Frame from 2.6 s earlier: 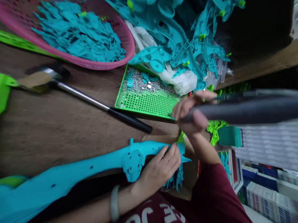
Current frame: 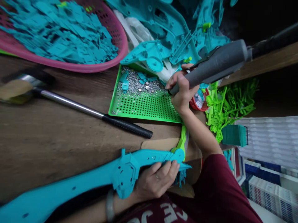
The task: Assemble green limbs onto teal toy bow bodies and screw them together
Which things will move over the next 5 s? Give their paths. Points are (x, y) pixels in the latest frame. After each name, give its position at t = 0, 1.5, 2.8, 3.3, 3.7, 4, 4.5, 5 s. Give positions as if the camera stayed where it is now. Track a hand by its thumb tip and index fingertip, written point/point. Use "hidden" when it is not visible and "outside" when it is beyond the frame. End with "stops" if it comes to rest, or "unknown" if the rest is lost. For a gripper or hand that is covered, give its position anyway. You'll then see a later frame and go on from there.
teal toy bow with green limbs: (125, 175) (126, 175) (128, 197) (112, 203) (104, 200) (96, 177) (115, 170) (120, 168)
gray electric screwdriver: (210, 67) (217, 154) (216, 85) stops
left hand: (174, 176)/(177, 169) (165, 177)/(183, 180) (188, 201)/(175, 188) (177, 196)/(167, 197) (185, 197)/(174, 186) (187, 182)/(181, 179) (134, 183)/(132, 155) (135, 167)/(133, 140)
right hand: (179, 71)/(175, 68) (176, 182)/(163, 159) (183, 190)/(180, 171) (182, 188)/(175, 169) (178, 192)/(175, 169) (175, 180)/(170, 156) (180, 157)/(175, 142) (208, 135)/(206, 122)

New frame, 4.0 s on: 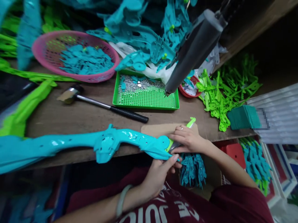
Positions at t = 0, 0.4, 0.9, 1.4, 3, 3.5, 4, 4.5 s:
teal toy bow with green limbs: (106, 145) (118, 142) (121, 140) (124, 143) (119, 143) (120, 146) stops
gray electric screwdriver: (195, 51) (195, 51) (195, 51) (190, 80) (207, 55) (198, 56) (191, 56) (186, 57)
left hand: (179, 154)/(178, 156) (129, 147)/(128, 130) (132, 139)/(130, 122) (134, 149)/(131, 130) (158, 148)/(168, 141) (161, 147)/(167, 144) (164, 146)/(171, 142) (164, 149)/(168, 143)
right hand: (170, 155)/(166, 137) (176, 138)/(170, 126) (191, 110)/(189, 101) (177, 93)/(168, 73) (178, 64)/(180, 65) unknown

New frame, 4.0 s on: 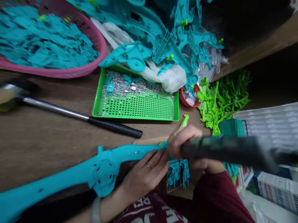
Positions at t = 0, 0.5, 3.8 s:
teal toy bow with green limbs: (103, 173) (103, 172) (123, 163)
gray electric screwdriver: (208, 68) (199, 65) (237, 156)
left hand: (161, 167)/(169, 160) (162, 173)/(166, 162) (125, 177)/(123, 164)

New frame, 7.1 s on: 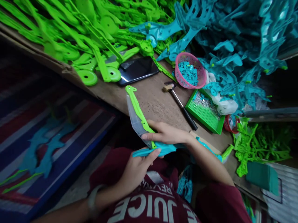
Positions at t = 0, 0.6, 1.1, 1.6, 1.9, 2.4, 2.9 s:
teal toy bow with green limbs: (186, 142) (197, 149) stops
gray electric screwdriver: (272, 114) (272, 114) (262, 101) outside outside (296, 118) (294, 119)
left hand: (158, 151)/(150, 166) (164, 138)/(162, 145) (203, 132)/(196, 134) unknown
right hand: (135, 143)/(139, 136) (172, 136)/(173, 131) (244, 101)/(243, 99) (295, 114)/(281, 107) (285, 109)/(272, 107) (279, 108)/(268, 108) (280, 106)/(268, 107)

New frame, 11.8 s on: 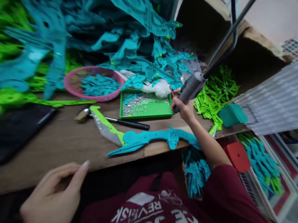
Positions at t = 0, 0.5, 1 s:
teal toy bow with green limbs: (172, 138) (166, 146) (155, 151)
gray electric screwdriver: (189, 91) (191, 81) (191, 81)
left hand: (85, 165)/(81, 172) (144, 147)/(149, 140) (159, 152)/(157, 145)
right hand: (173, 99)/(175, 93) (172, 109)/(181, 100) (106, 121)/(111, 123)

